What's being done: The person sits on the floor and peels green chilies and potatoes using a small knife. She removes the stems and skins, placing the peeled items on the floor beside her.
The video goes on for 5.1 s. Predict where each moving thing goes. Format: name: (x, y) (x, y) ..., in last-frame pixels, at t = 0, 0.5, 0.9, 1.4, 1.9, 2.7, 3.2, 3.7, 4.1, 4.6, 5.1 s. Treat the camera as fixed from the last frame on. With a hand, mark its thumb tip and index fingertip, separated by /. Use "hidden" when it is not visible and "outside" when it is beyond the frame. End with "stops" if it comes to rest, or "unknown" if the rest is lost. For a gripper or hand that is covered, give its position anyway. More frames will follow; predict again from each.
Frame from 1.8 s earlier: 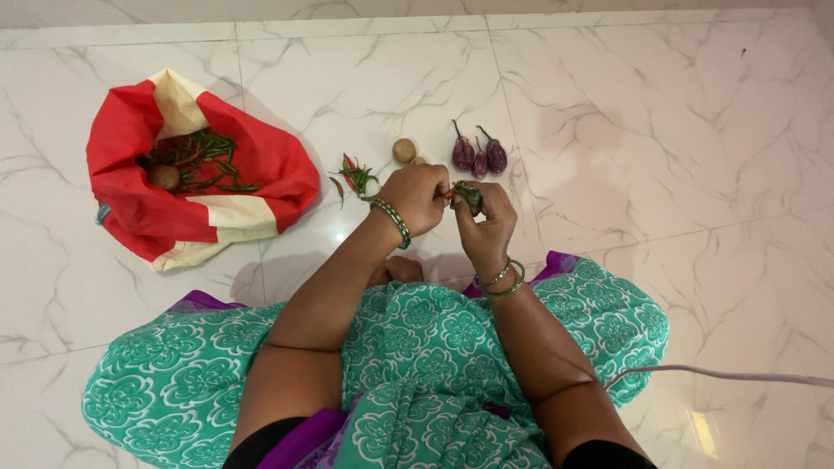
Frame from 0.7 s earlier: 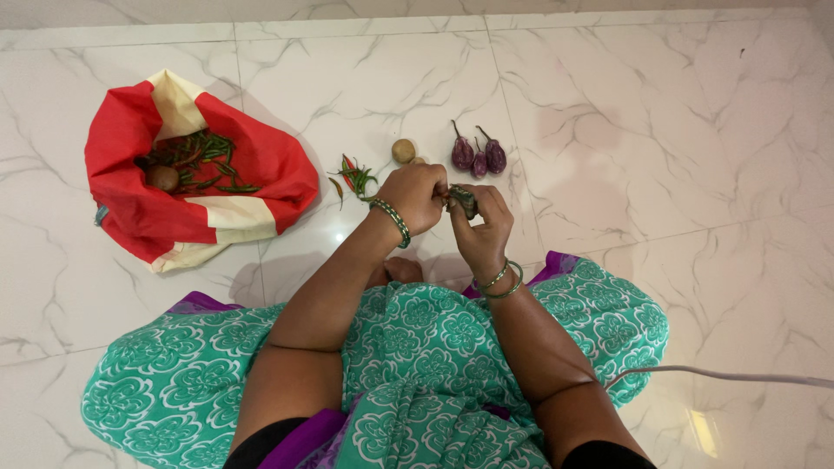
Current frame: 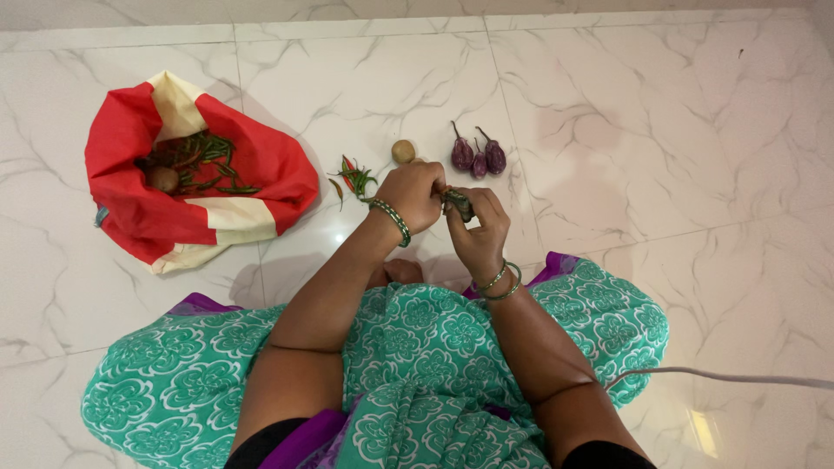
small dark green wadded cloth: (460, 205) (482, 200) (483, 202) (479, 201) (478, 198) (474, 197) (471, 198) (473, 197) (484, 194) (487, 195) (499, 193)
orange-red chili: (440, 191) (442, 189) (389, 169) (375, 176) (361, 182) stops
green chili: hidden hidden hidden hidden hidden hidden hidden hidden (347, 123) (470, 167) (488, 182)
left hand: (436, 196)/(437, 192) (443, 192)/(436, 190) (389, 170)/(386, 172) (368, 187)/(360, 180) (298, 144)/(300, 148) (196, 187)/(152, 176) (249, 189)/(228, 182) (225, 174)/(216, 178) (355, 130)/(356, 114) (455, 185)/(461, 165) (467, 197)/(481, 182)
right hand: (452, 202)/(455, 190) (469, 198)/(475, 193) (472, 201)/(477, 195) (467, 202)/(472, 197) (468, 198)/(473, 193) (464, 199)/(469, 194) (462, 199)/(466, 194) (464, 198)/(467, 193) (474, 197)/(478, 183) (480, 199)/(489, 186) (490, 193)/(505, 178)

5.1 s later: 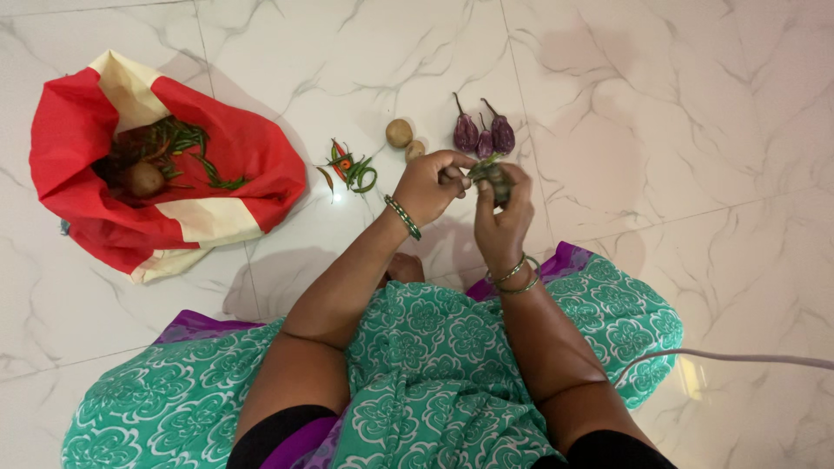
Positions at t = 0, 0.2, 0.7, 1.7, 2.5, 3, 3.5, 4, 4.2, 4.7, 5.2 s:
small dark green wadded cloth: (494, 181) (510, 175) (491, 185) (506, 183) (495, 192) (502, 187) (506, 185) (496, 188) (489, 192) (507, 182) (488, 187)
right hand: (484, 181)/(501, 164) (499, 171)/(515, 163) (480, 182)/(493, 176) (494, 177)/(503, 171) (483, 185)/(495, 181) (490, 181)/(499, 177) (494, 177)/(504, 174) (486, 182)/(496, 176) (478, 186)/(489, 179) (495, 174)/(504, 171) (479, 183)/(489, 176)

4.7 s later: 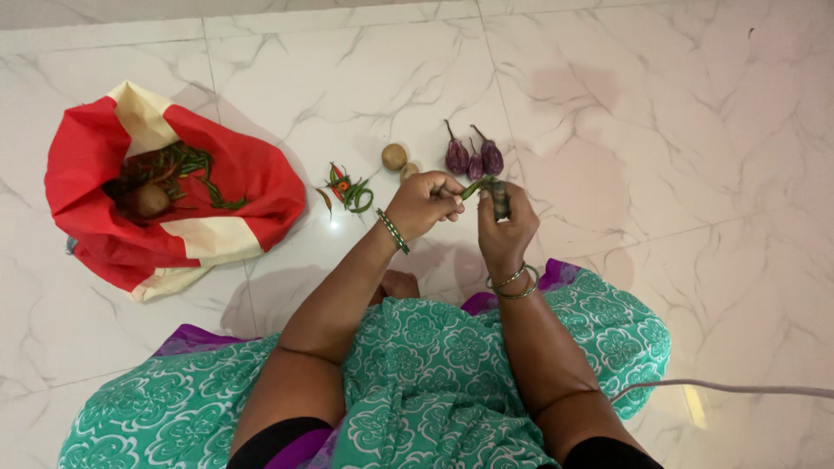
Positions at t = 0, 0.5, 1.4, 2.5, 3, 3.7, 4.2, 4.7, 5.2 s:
small dark green wadded cloth: (498, 198) (480, 203) (494, 195) (469, 204) (497, 196) (478, 207) (495, 198) (481, 206) (494, 202)
right hand: (486, 191)/(495, 188) (471, 200)/(481, 193) (482, 189)/(492, 185) (461, 204)/(468, 196) (485, 191)/(494, 185) (474, 204)/(479, 194) (484, 195)/(491, 184) (473, 204)/(480, 193) (481, 194)/(488, 185)

